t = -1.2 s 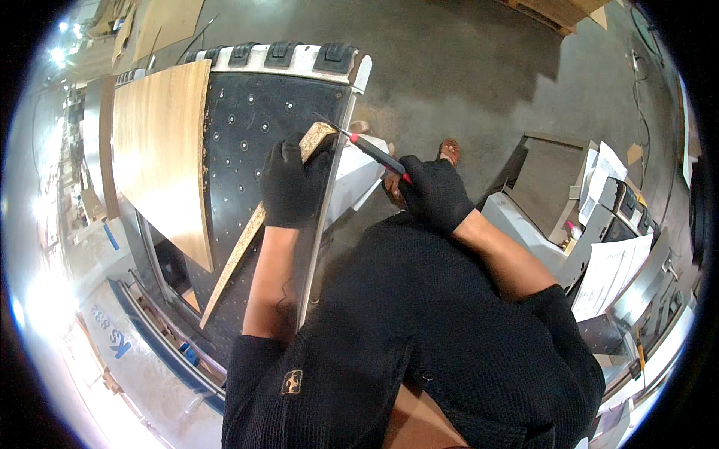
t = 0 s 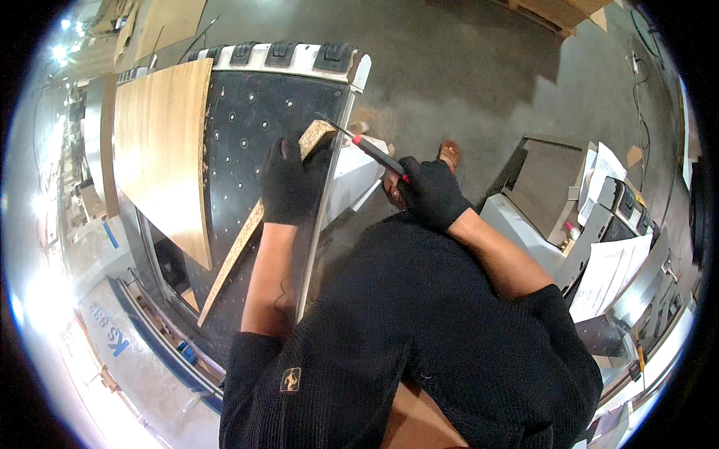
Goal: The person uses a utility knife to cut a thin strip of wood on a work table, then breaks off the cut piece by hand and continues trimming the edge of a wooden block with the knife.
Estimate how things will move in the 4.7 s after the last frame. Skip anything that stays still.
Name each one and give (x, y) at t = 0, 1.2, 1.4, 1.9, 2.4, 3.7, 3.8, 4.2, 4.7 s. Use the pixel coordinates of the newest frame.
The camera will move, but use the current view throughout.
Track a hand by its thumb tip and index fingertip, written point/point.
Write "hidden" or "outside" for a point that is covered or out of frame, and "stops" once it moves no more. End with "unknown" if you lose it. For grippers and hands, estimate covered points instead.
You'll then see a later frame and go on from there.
red and black utility knife: (376, 154) (379, 160) (378, 153) (381, 146) (463, 101) (232, 119) (295, 83) (434, 82) (433, 15)
long black-faced particleboard strip: (261, 210) (261, 213) (261, 212) (260, 213) (240, 226) (165, 215) (156, 211) (137, 186) (120, 190)
left hand: (322, 149)/(299, 141) (319, 152)/(297, 139) (321, 149)/(298, 136) (321, 148)/(299, 132) (281, 195)/(245, 169) (179, 205)/(159, 193) (191, 199)/(170, 187) (192, 175)/(186, 167) (232, 135)/(226, 112)
right hand: (399, 180)/(405, 175) (397, 184)/(404, 178) (396, 184)/(404, 179) (403, 176)/(410, 169) (463, 143)/(464, 144) (266, 173)/(273, 122) (319, 158)/(325, 111) (450, 133)/(445, 128) (474, 66)/(456, 61)

